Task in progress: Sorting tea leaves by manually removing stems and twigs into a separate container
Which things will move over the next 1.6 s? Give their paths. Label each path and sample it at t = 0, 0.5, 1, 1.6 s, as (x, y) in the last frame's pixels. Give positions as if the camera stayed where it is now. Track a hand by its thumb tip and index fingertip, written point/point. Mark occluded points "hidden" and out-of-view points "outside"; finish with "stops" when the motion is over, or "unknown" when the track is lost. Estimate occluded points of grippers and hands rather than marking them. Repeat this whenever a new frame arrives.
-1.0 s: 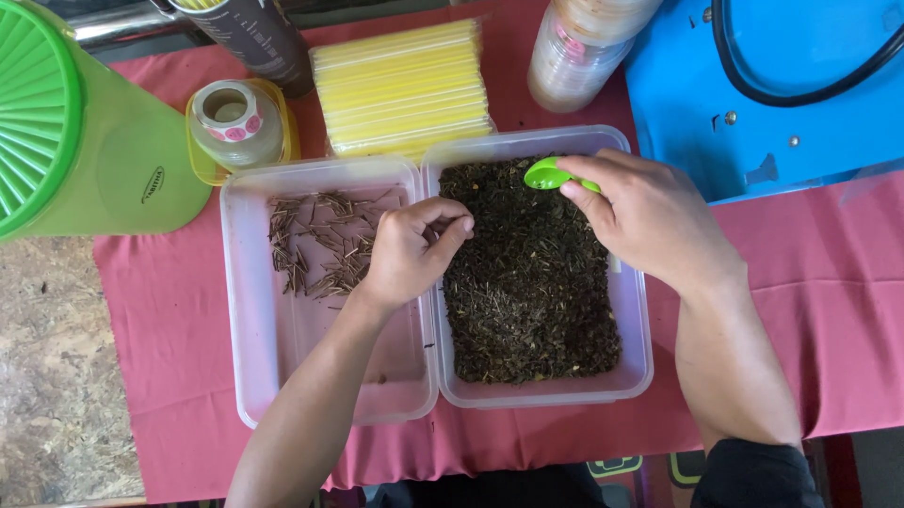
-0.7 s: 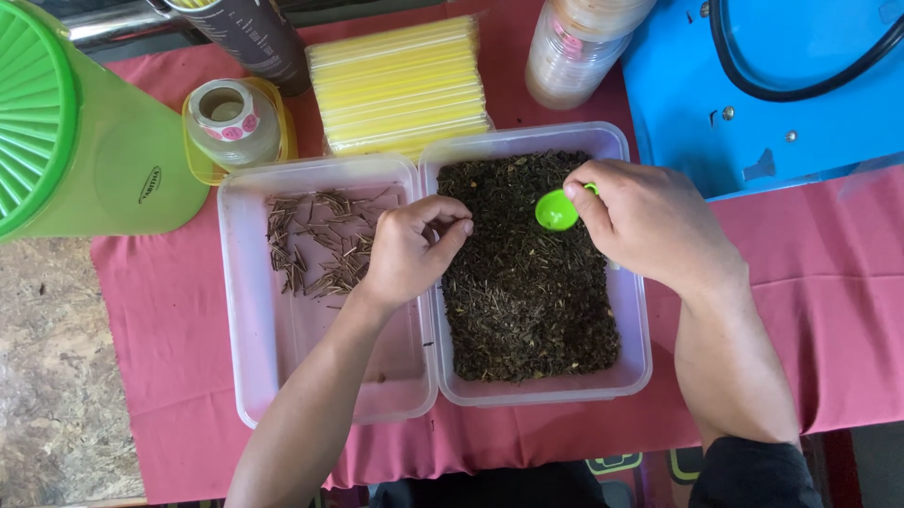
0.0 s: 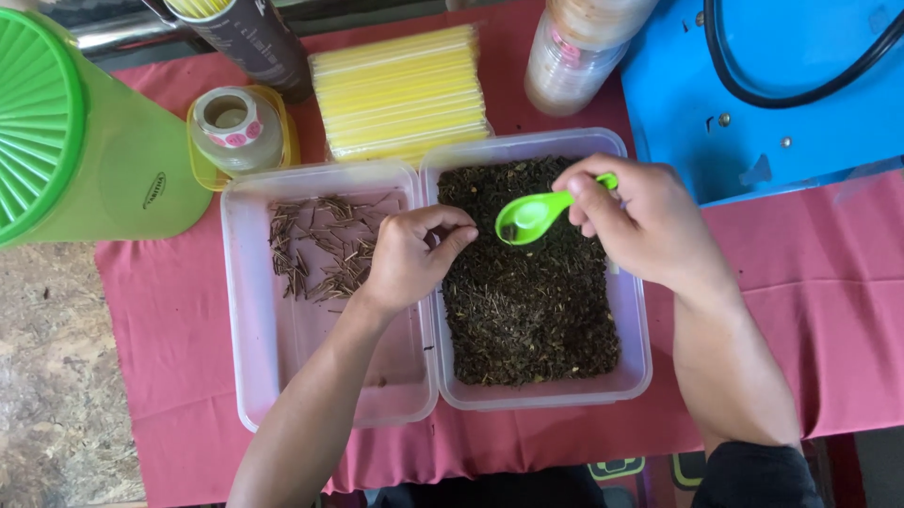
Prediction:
green plastic spoon: (547, 209) (525, 202) (508, 212) (514, 212)
small dark tea leaf piece: (508, 231) (483, 222) (467, 235) (469, 233)
left hand: (474, 226)/(472, 226) (469, 231)/(472, 210) (377, 248)/(387, 232) (471, 244)/(454, 255)
right hand: (574, 183)/(558, 203) (553, 174)/(538, 188) (542, 186)/(525, 193) (550, 185)/(531, 194)

